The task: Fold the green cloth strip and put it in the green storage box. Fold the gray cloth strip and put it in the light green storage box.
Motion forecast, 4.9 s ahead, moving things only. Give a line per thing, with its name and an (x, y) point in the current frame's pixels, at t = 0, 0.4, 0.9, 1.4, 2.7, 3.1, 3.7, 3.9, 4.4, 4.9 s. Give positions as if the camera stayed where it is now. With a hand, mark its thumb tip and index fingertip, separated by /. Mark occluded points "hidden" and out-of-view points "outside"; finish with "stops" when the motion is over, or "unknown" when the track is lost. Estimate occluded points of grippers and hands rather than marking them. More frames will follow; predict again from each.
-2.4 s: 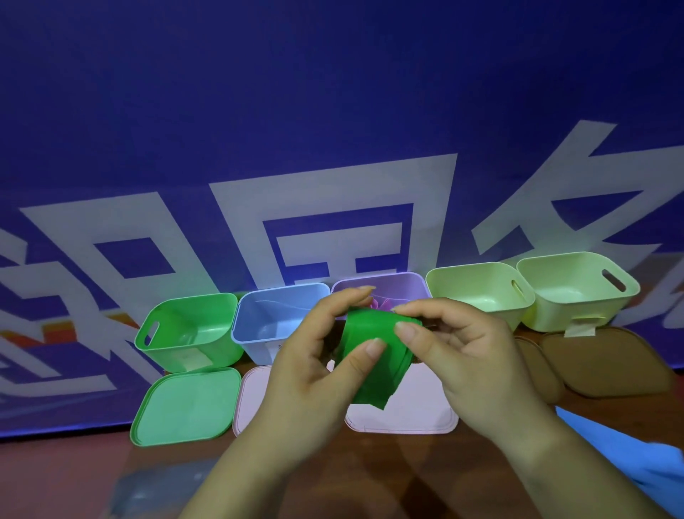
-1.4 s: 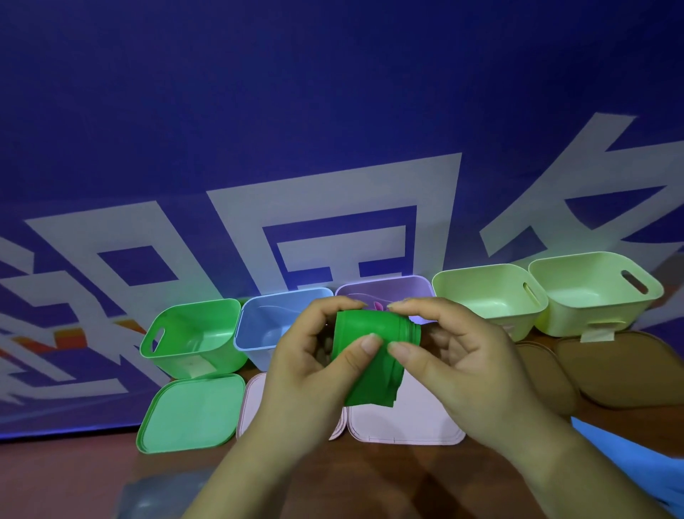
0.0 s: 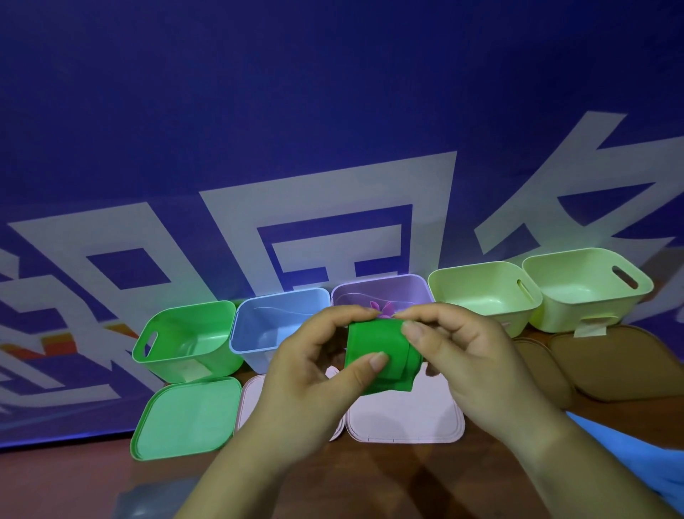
green cloth strip: (383, 353) (383, 353) (387, 355) (384, 353) (247, 369) (158, 369) (205, 342) (214, 342) (218, 336) (218, 336)
left hand: (383, 358)/(375, 317) (381, 344)/(372, 320) (382, 347)/(375, 300) (381, 361)/(378, 326) (245, 381)/(234, 356) (158, 377)/(149, 362) (202, 342)/(204, 332) (208, 343)/(213, 332) (199, 354)/(198, 338) (209, 495)/(215, 457)
right hand: (407, 331)/(395, 320) (401, 349)/(393, 315) (401, 341)/(394, 318) (406, 329)/(387, 326) (265, 366)/(259, 349) (212, 359)/(214, 344) (226, 351)/(243, 341) (239, 353)/(253, 348) (238, 369)/(249, 349) (248, 459)/(251, 431)

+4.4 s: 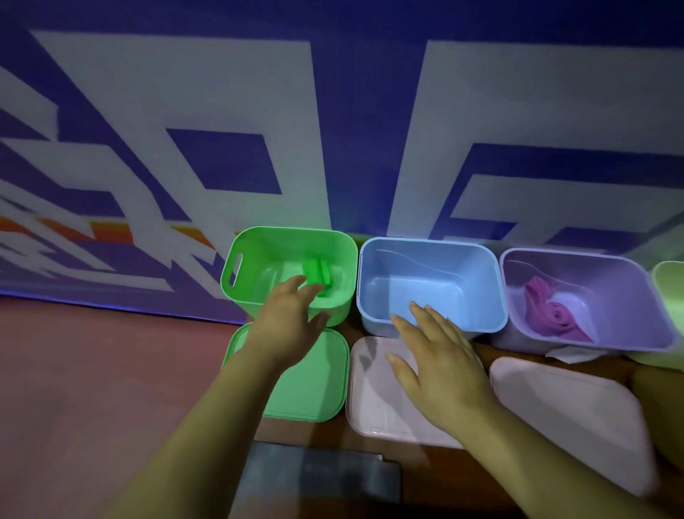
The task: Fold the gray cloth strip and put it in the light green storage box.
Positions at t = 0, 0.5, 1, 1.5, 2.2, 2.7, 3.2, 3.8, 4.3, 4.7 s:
gray cloth strip: (318, 475) (318, 475) (318, 475) (322, 454) (444, 518) outside outside outside outside outside
left hand: (326, 315)/(318, 287) (343, 506)/(342, 452) outside/(347, 480) (339, 501)/(341, 474) outside outside outside (302, 507)/(308, 518) outside outside
right hand: (395, 360)/(398, 326) (403, 482)/(397, 439) (393, 496)/(385, 467) (394, 474)/(388, 463) outside outside (383, 468)/(381, 446) (381, 468)/(373, 468) (436, 516)/(427, 497) outside

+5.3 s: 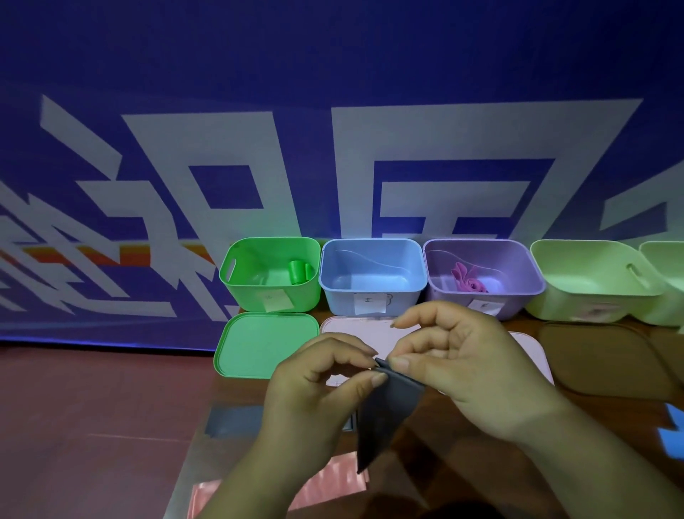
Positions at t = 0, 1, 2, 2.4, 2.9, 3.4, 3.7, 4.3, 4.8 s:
gray cloth strip: (385, 409) (307, 436) (301, 425) (312, 426) (393, 392) (515, 428) (584, 418) (488, 442) (327, 441)
gray cloth strip: (235, 421) (235, 421) (257, 350) (287, 352) (424, 373) hidden hidden hidden hidden
left hand: (383, 379)/(374, 365) (284, 420)/(288, 414) (284, 404)/(289, 398) (304, 403)/(307, 395) (373, 387)/(379, 370) (515, 394)/(498, 365) (569, 394)/(556, 366) (472, 412)/(467, 398) (307, 430)/(308, 421)
right hand: (394, 363)/(392, 330) (349, 412)/(349, 396) (341, 393)/(337, 385) (358, 371)/(349, 358) (406, 355)/(404, 328) (517, 361)/(518, 323) (567, 372)/(563, 335) (498, 384)/(487, 362) (372, 418)/(373, 403)

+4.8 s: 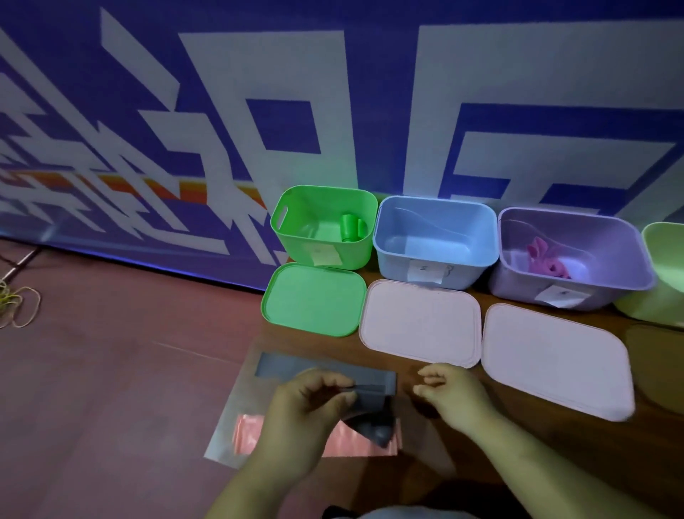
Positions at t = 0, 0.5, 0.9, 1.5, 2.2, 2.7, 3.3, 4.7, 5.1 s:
gray cloth strip: (370, 417) (340, 385) (345, 388) (432, 381) (624, 470) (639, 462) (603, 420) outside outside
gray cloth strip: (324, 367) (340, 362) (354, 354) (481, 343) hidden hidden hidden hidden hidden
left hand: (349, 400)/(351, 394) (317, 363)/(319, 356) (322, 354)/(325, 347) (425, 362)/(433, 341) (609, 418)/(623, 387) (630, 420)/(613, 373) (592, 371)/(600, 344) outside outside
right hand: (413, 392)/(417, 377) (384, 389)/(385, 370) (386, 370)/(394, 346) (475, 326)/(482, 308) (645, 392)/(666, 378) (645, 397)/(669, 388) (627, 381)/(651, 348) outside outside

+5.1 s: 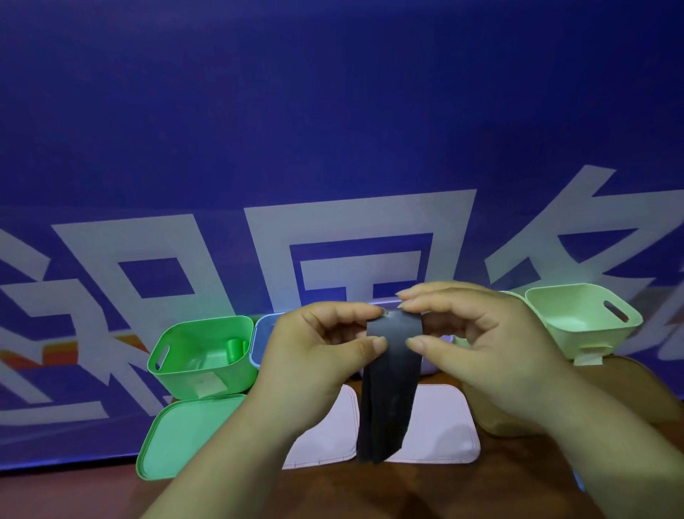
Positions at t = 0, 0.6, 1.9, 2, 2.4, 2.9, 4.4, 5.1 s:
gray cloth strip: (390, 385) (398, 394) (394, 401) (396, 402) (395, 384) (395, 396) (401, 412) (412, 410)
left hand: (381, 343)/(387, 318) (389, 345)/(393, 318) (382, 354)/(388, 332) (381, 350)/(386, 326) (380, 348)/(377, 308) (380, 354)/(372, 311) (390, 369)/(395, 342) (404, 368)/(407, 342)
right hand: (413, 345)/(400, 309) (414, 343)/(409, 322) (400, 358)/(400, 331) (406, 362)/(401, 333) (413, 345)/(402, 315) (412, 346)/(402, 315) (412, 370)/(405, 340) (412, 349)/(406, 353)

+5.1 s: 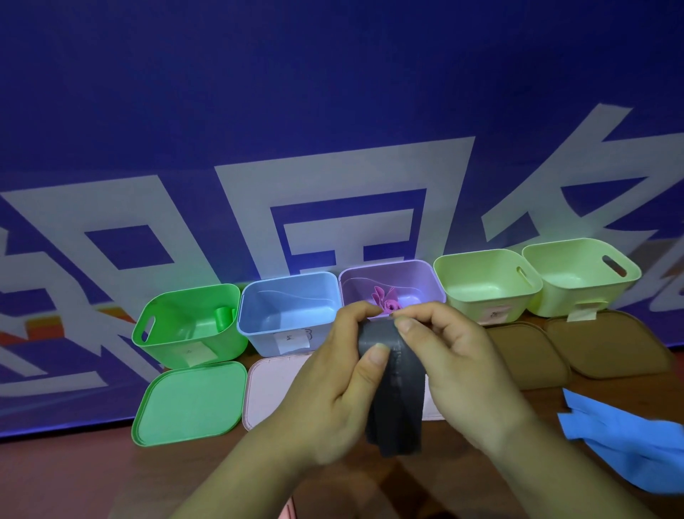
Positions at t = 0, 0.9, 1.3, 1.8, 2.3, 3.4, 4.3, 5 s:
gray cloth strip: (395, 385) (384, 378) (385, 371) (388, 376) (380, 369) (409, 375) (494, 371) (570, 367)
left hand: (386, 343)/(390, 312) (361, 318)/(375, 325) (378, 330)/(380, 305) (380, 348)/(377, 312) (370, 336)/(364, 308) (391, 362)/(391, 320) (473, 351)/(462, 300) (534, 359)/(522, 311)
right hand: (397, 319)/(391, 323) (391, 333)/(385, 307) (400, 322)/(391, 309) (401, 316)/(389, 317) (394, 351)/(389, 308) (417, 343)/(410, 314) (504, 354)/(498, 305) (597, 335)/(600, 311)

